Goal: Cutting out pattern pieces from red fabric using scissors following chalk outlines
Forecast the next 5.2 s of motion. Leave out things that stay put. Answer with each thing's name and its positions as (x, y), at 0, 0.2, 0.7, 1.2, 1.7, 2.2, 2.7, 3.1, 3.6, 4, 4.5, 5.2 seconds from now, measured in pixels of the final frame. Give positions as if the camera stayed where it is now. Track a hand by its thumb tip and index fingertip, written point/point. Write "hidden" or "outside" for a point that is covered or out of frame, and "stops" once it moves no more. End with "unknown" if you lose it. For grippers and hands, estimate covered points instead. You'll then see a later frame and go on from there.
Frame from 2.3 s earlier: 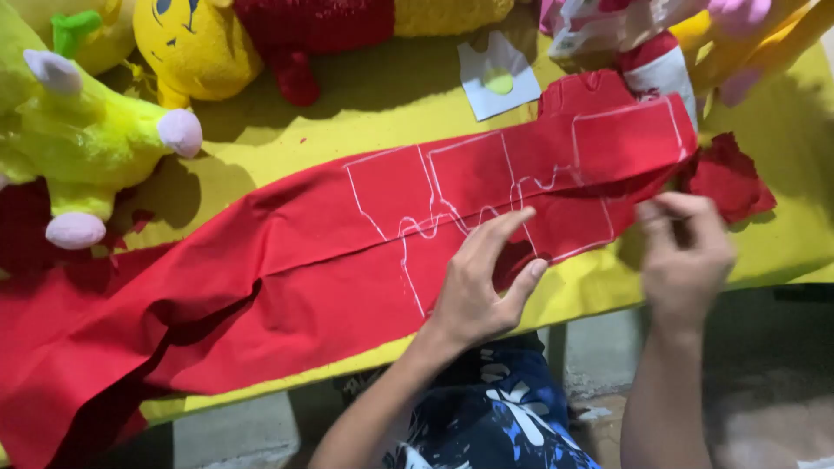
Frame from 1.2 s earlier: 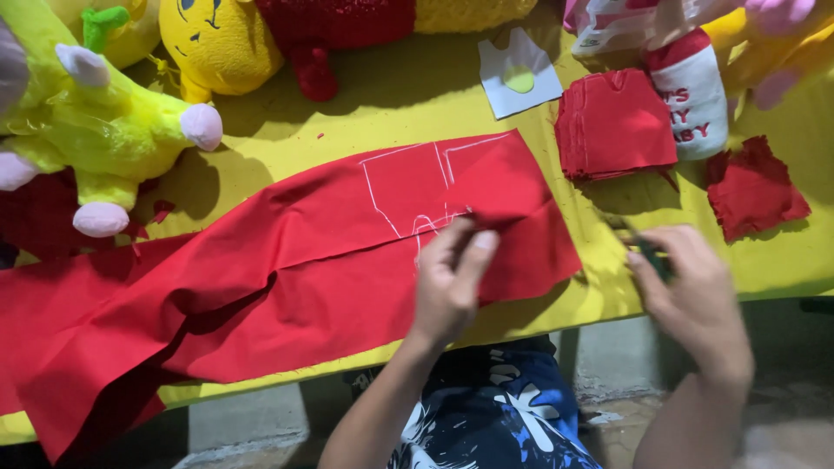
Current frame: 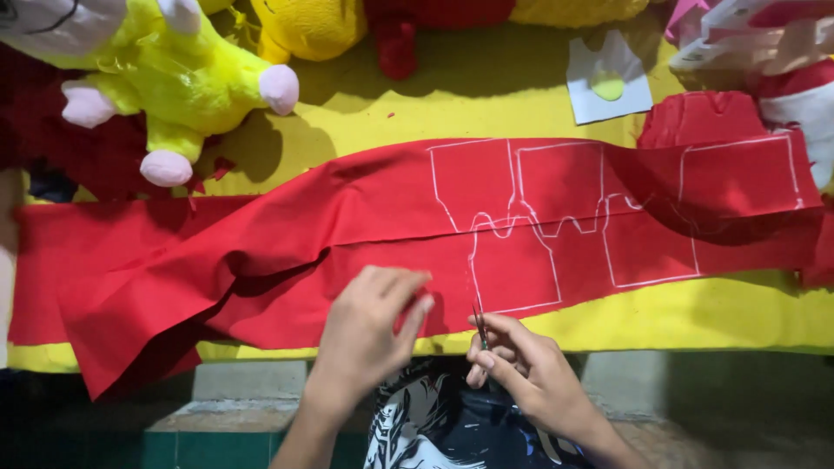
chalk-marked red fabric strip: (427, 241) (416, 242) (413, 242) stops
green-handled snip scissors: (485, 343) (471, 358) (460, 389) (454, 386) (455, 381) (458, 386) (458, 385) (455, 382) (455, 383) (455, 382) (457, 379) (457, 375)
left hand: (430, 300)/(426, 278) (430, 331)/(431, 313) (433, 325)/(424, 330) (414, 330)/(421, 333) (416, 349)/(414, 344) (416, 333)/(415, 336) (418, 336)/(415, 334) (419, 338)/(418, 336) (425, 334)/(428, 333) stops
right hand: (479, 358)/(470, 325) (465, 364)/(455, 339) (454, 384)/(447, 379) (449, 379)/(440, 376) (447, 374)/(440, 372) (452, 381)/(444, 383) (454, 379)/(445, 378) (448, 376)/(442, 378) (448, 377)/(442, 378) (449, 375)/(441, 374) (449, 371)/(440, 367) (450, 368)/(442, 366)

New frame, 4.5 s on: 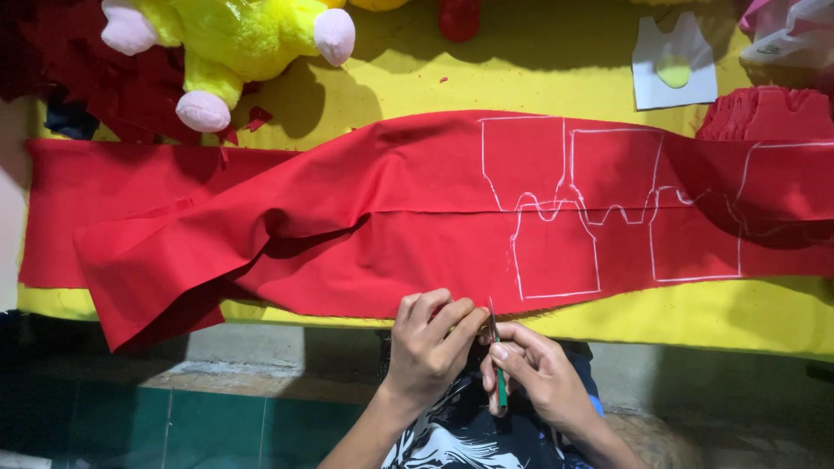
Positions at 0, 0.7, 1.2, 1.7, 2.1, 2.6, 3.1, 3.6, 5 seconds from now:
green-handled snip scissors: (498, 357) (498, 353) (498, 348) (499, 345) (498, 345) (498, 341) (500, 336) (500, 332) (499, 307)
left hand: (477, 313)/(482, 311) (477, 313)/(484, 312) (477, 314)/(485, 313) (477, 317)/(485, 316) (476, 318)/(484, 317) (477, 323)/(486, 316) (481, 322)/(486, 316) (482, 324)/(483, 319) (485, 338)/(483, 326)
right hand: (491, 348)/(477, 344) (491, 345)/(479, 343) (492, 339)/(480, 341) (493, 336)/(485, 345) (493, 336)/(483, 343) (493, 332)/(501, 352) (493, 328)/(501, 352) (494, 325)/(494, 351) (498, 314)/(481, 319)

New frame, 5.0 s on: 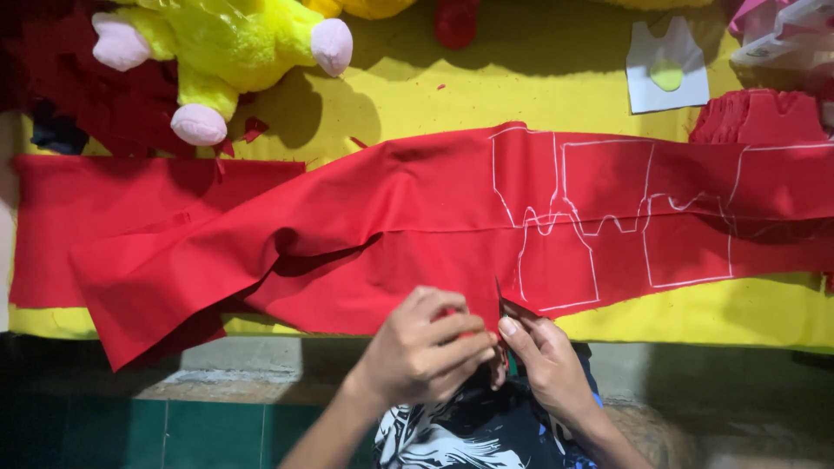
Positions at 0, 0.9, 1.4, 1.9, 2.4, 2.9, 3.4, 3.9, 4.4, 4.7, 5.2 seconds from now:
chalk-marked red fabric strip: (476, 233) (480, 238) (482, 235) (481, 235) (480, 236) (481, 233) (487, 222) (486, 210) stops
green-handled snip scissors: (502, 313) (502, 311) (504, 306) (503, 307) (503, 310) (507, 311) (511, 306) (513, 288) stops
left hand: (493, 348)/(490, 336) (484, 176)/(485, 161) (499, 168)/(507, 144) (506, 155)/(506, 139) (505, 153)/(502, 143) (503, 145)/(501, 135) (512, 130)/(507, 120) (511, 124)/(508, 111) stops
right hand: (502, 320)/(485, 325) (503, 323)/(506, 336) (505, 316)/(505, 341) (506, 317)/(514, 346) (506, 322)/(516, 348) (509, 321)/(497, 318) (515, 296)/(516, 327) (513, 289)/(497, 306) (515, 292)/(503, 308) (514, 295)/(491, 297) (514, 294)/(496, 287)

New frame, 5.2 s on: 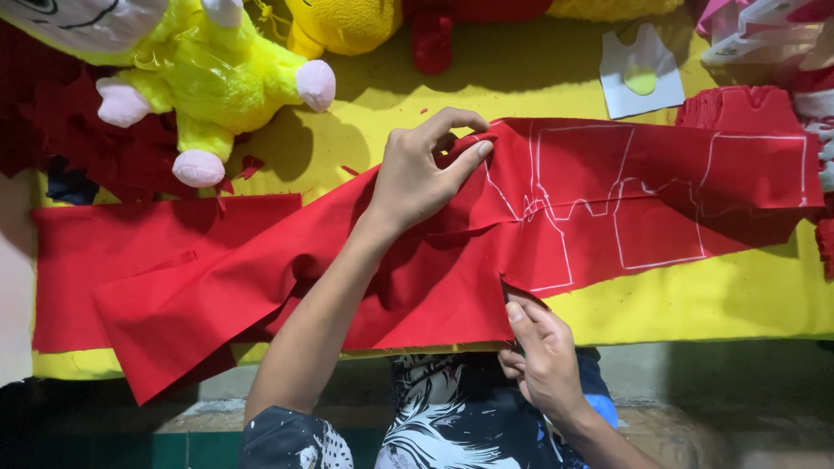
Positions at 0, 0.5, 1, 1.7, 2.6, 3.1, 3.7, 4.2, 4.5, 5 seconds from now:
green-handled snip scissors: (508, 306) (515, 312) (510, 298) (507, 289) (509, 285) (507, 279) (508, 282) (507, 273) (505, 268) (506, 264)
right hand: (512, 306)/(494, 300) (517, 313)/(523, 343) (510, 304)/(495, 320) (507, 300)/(513, 329) (510, 296)/(511, 324) (508, 290)/(519, 324) (511, 295)/(522, 327) (508, 286)/(514, 319) (507, 281)/(511, 312) (508, 278)/(504, 307)

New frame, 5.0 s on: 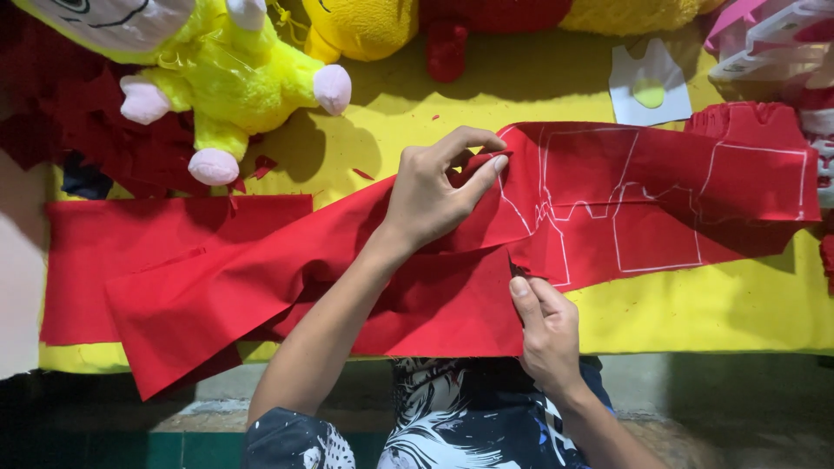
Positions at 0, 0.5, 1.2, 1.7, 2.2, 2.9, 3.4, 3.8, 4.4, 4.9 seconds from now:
chalk-marked red fabric strip: (486, 242) (485, 244) (484, 244) (483, 244) (483, 245) (483, 246) (482, 248) (482, 250) (481, 254) (479, 259)
green-handled snip scissors: (513, 271) (511, 266) (511, 262) (511, 259) (510, 256) (509, 254) (509, 250) stops
left hand: (502, 160)/(500, 153) (497, 158)/(504, 145) (496, 162)/(504, 150) (496, 161)/(506, 149) (499, 162)/(506, 151) (500, 163)/(508, 150) (502, 163)/(511, 150) (503, 166)/(514, 155) (508, 171)/(518, 161) (491, 218)/(506, 204)
right hand: (515, 284)/(511, 314) (511, 275)/(494, 289) (514, 276)/(495, 282) (512, 270)/(493, 280) (521, 269)/(505, 278) (510, 264)/(492, 272) (516, 261)/(497, 265) (511, 255)/(498, 280) (507, 248)/(512, 291) (517, 250)/(517, 290)

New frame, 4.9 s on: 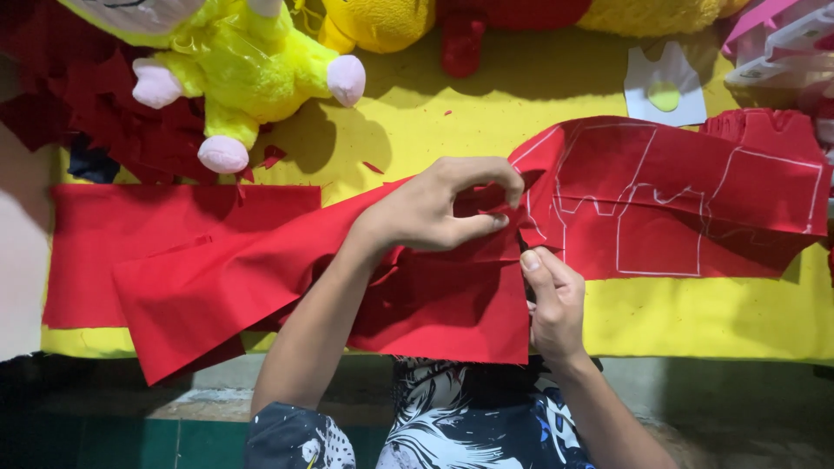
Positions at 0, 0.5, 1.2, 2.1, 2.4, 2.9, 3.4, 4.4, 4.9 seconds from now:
chalk-marked red fabric strip: (491, 258) (486, 265) stops
left hand: (505, 217)/(521, 203) (501, 225)/(527, 194) (507, 237)/(533, 201) (508, 242)/(534, 203) (510, 244)/(537, 204) (509, 247)/(539, 203) (510, 258)/(542, 211) (488, 193)/(527, 190) (503, 225)/(521, 196)
right hand: (528, 250)/(526, 291) (527, 257)/(526, 292) (520, 253)/(520, 280) (522, 249)/(520, 277) (520, 246)/(513, 268) (521, 245)/(513, 259) (526, 246)/(520, 268) (521, 244)/(524, 279) (524, 244)/(530, 279)

